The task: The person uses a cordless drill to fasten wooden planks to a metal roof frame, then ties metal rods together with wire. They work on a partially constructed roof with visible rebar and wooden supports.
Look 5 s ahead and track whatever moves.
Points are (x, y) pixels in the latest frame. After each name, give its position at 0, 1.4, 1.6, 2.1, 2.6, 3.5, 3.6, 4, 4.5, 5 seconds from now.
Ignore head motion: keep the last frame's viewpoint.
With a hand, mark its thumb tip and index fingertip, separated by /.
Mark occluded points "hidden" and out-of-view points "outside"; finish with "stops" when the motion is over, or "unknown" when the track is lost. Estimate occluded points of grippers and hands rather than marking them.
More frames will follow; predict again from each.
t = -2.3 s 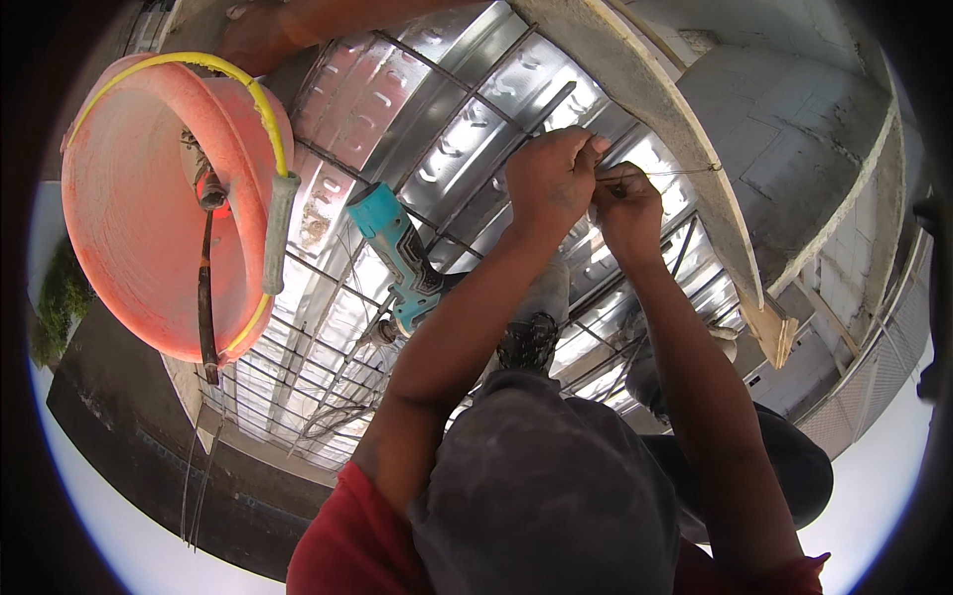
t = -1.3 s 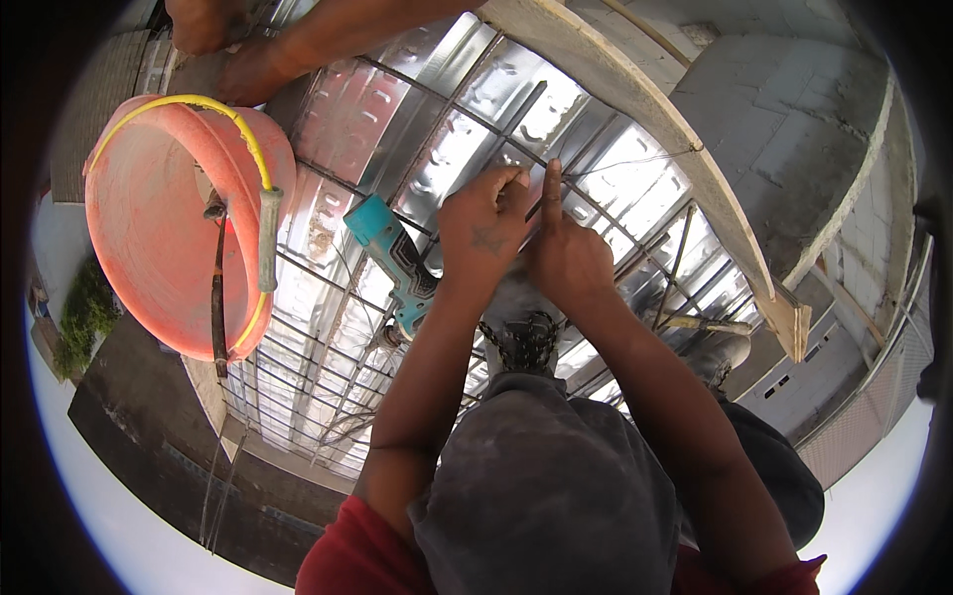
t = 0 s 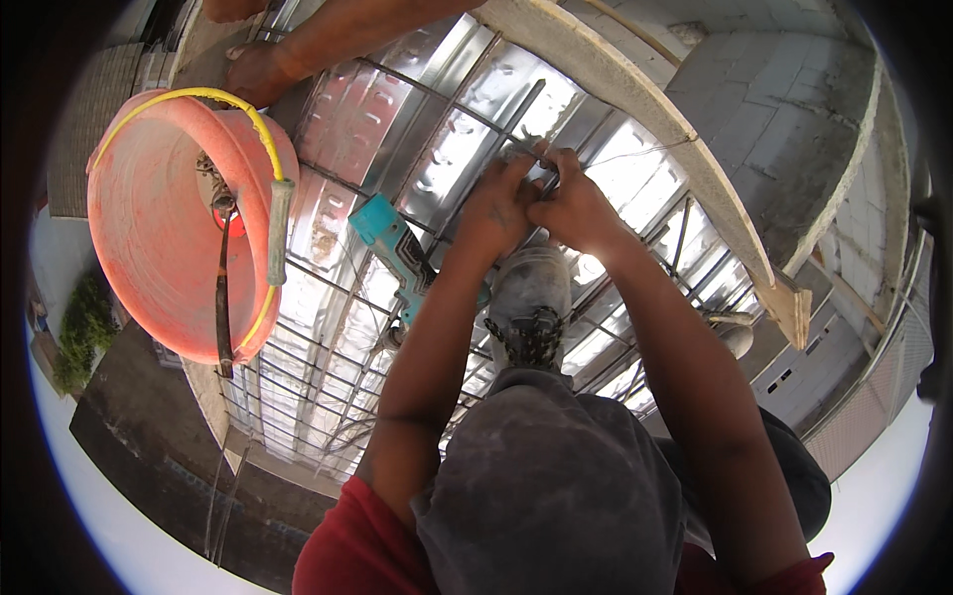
short dark metal rod: (539, 176) hidden hidden (794, 384) hidden hidden hidden hidden hidden hidden
left hand: (533, 190)/(536, 155) (558, 175)/(558, 172) (563, 219)/(564, 208) (485, 252)/(477, 238) (439, 310)/(426, 300) (365, 351)/(342, 347) (368, 353)/(344, 350) (353, 379)/(335, 373) (378, 380)/(362, 369) (385, 388)/(378, 389)
right hand: (538, 210)/(549, 164) (676, 321)/(669, 294) (707, 292)/(701, 267) (766, 393)/(762, 383) (664, 442)/(662, 443) (608, 402)/(610, 407) (612, 402)/(615, 407) (693, 400)/(693, 410) (718, 378)/(716, 387) (717, 361)/(716, 365)

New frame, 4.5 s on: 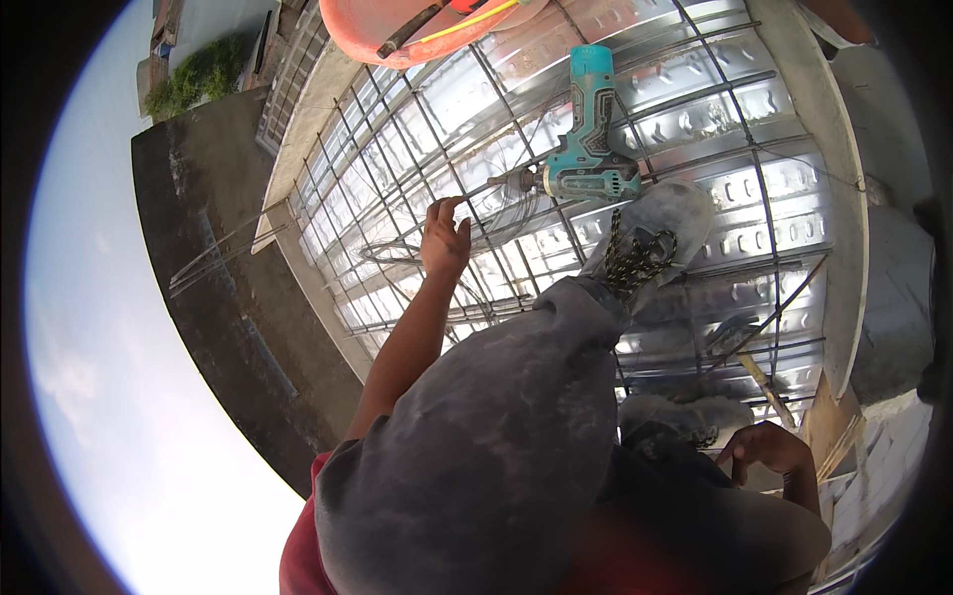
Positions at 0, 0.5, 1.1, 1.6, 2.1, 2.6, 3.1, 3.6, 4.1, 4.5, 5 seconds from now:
bundle of tie wire: (417, 250) (417, 250) (417, 250) (417, 250) (417, 250) (417, 250) (383, 263) (323, 170) (363, 134) (540, 190) (463, 229)
short dark metal rod: hidden hidden hidden hidden hidden hidden (576, 263) hidden hidden hidden (770, 226)
left hand: (465, 221)/(460, 202) (468, 230)/(460, 227) (427, 205)/(422, 202) (488, 167)/(475, 169) (439, 176)/(432, 180) (506, 284)/(470, 232) (444, 257)/(445, 250) (440, 233)/(443, 198) (362, 281)/(227, 135) (532, 218)/(474, 121) (436, 231)/(420, 216)
right hand: (745, 447)/(734, 457) (752, 434)/(746, 439) (749, 443)/(744, 446) (746, 443)/(741, 445) (749, 443)/(750, 445) (745, 348)/(753, 340) (557, 267)/(566, 258) (318, 240)/(341, 156) (381, 232)/(384, 167) (709, 289)/(635, 223) (720, 160)/(723, 217)

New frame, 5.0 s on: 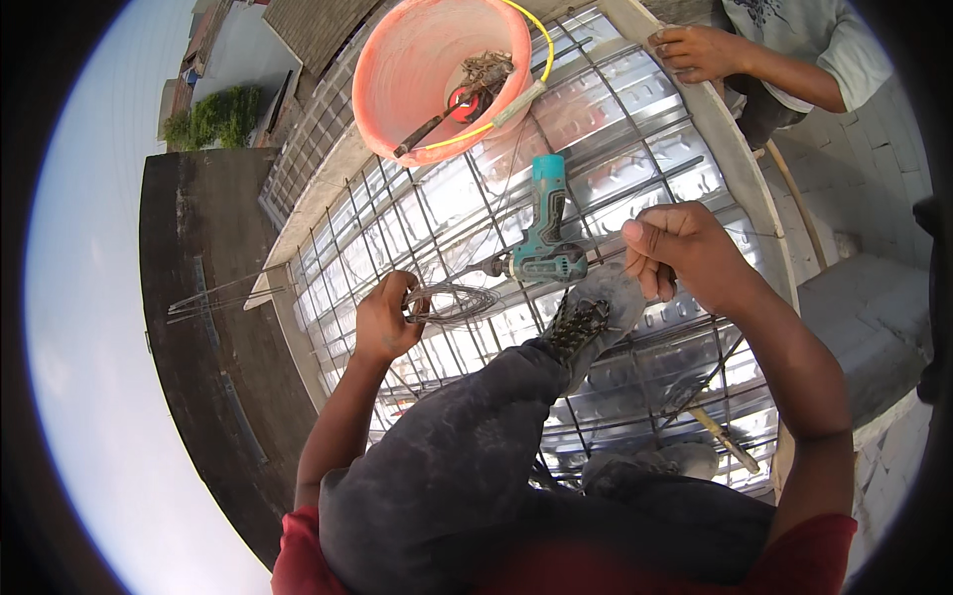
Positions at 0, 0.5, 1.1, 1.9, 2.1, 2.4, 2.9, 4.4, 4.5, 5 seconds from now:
bundle of tie wire: (444, 302) (322, 367) (371, 354) (397, 328) (399, 311) hidden hidden hidden hidden hidden
single strand of tie wire: (573, 250) (721, 147) (694, 185) (716, 371) (831, 319) (826, 444) (718, 524) (716, 496) (713, 493) (725, 494)
short dark metal rod: (666, 274) (784, 170) hidden hidden hidden hidden hidden hidden hidden hidden
left hand: (423, 299)/(411, 285) (319, 366)/(310, 359) (360, 320)/(349, 323) (361, 331)/(353, 328) (356, 322)/(348, 315) (412, 320)/(408, 306) (693, 434)/(772, 394) (732, 489)/(716, 481) (728, 489)/(714, 480) (736, 498)/(720, 487)
right hand: (618, 231)/(630, 274) (771, 121)/(774, 155) (705, 173)/(717, 176) (777, 398)/(799, 389) (902, 426)/(882, 444) (819, 492)/(791, 501) (721, 536)/(699, 538) (728, 504)/(698, 515) (724, 500)/(695, 514) (741, 494)/(709, 510)

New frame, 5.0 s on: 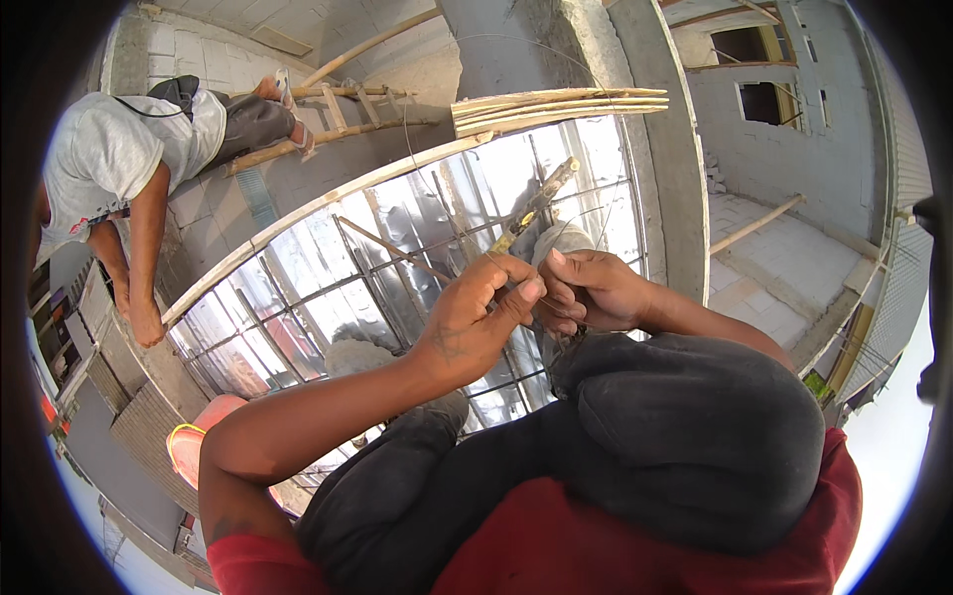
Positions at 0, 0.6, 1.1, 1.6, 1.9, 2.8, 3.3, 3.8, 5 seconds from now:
single strand of tie wire: (542, 283) (541, 223) (520, 201) (471, 254) (463, 294) (398, 268) (404, 273) (421, 264) hidden
left hand: (534, 281)/(533, 288) (390, 226)/(404, 249) (332, 226)/(350, 236) (322, 309)/(336, 313) (395, 287)/(415, 271) (369, 255)/(407, 276) (386, 262)/(411, 282) (401, 260)/(423, 270) unknown
right hand: (557, 242)/(575, 294) (684, 169)/(672, 201) (733, 175)/(716, 192) (725, 146)/(705, 170) (511, 295)/(543, 327) (587, 111)/(580, 85) (592, 116)/(587, 91) (599, 103)/(597, 74) unknown

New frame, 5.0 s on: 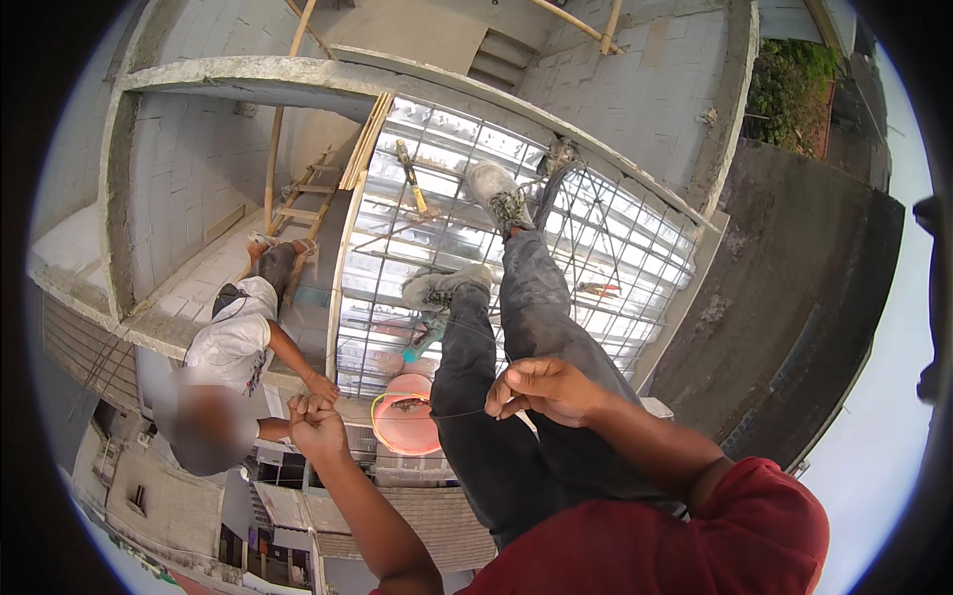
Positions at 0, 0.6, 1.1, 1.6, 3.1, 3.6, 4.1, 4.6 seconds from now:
single strand of tie wire: (410, 416) (512, 388) (688, 346) (723, 344) (726, 344) (691, 352) (612, 270) (542, 328)
left hand: (288, 397)/(291, 400) (357, 391)/(361, 383) (593, 344)/(589, 344) (666, 315)/(661, 310) (655, 330)/(652, 334) (669, 340)/(660, 344) (611, 266)/(602, 272) (544, 324)/(527, 326)
right hand: (512, 370)/(502, 398) (628, 330)/(623, 361) (736, 306)/(735, 323) (736, 313)/(737, 330) (734, 298)/(728, 304) (711, 240)/(708, 243) (622, 163)/(612, 147) (619, 163)/(606, 153)

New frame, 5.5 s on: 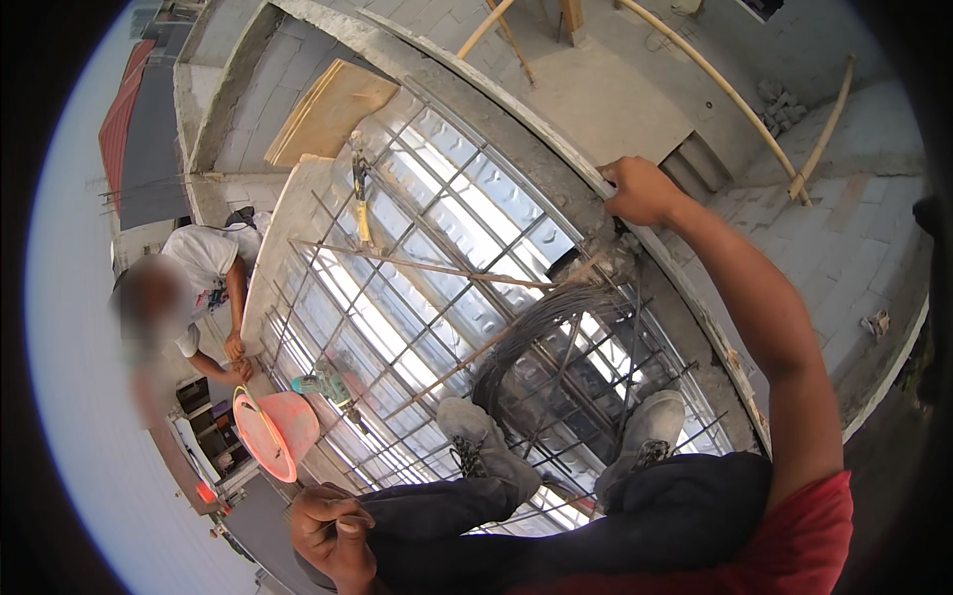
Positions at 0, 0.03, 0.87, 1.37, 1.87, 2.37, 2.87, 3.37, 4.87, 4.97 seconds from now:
single strand of tie wire: (350, 509) (351, 509) hidden hidden (431, 298) (580, 105) (784, 387) (833, 467) (811, 416) (801, 420)
left hand: (348, 524)/(337, 511) (349, 524)/(338, 511) (319, 422)/(321, 439) (335, 428)/(333, 441) (333, 247)/(371, 240) (464, 14)/(523, 4) (798, 389)/(777, 392) (872, 443)/(864, 432) (832, 281)/(826, 278) (832, 282)/(826, 277)
right hand: (615, 211)/(602, 178) (616, 210)/(601, 178) (752, 449)/(769, 405) (764, 451)/(764, 422) (785, 446)/(800, 423) outside (808, 476)/(807, 474) (854, 475)/(843, 465) (780, 494)/(773, 496) (767, 496)/(757, 499)

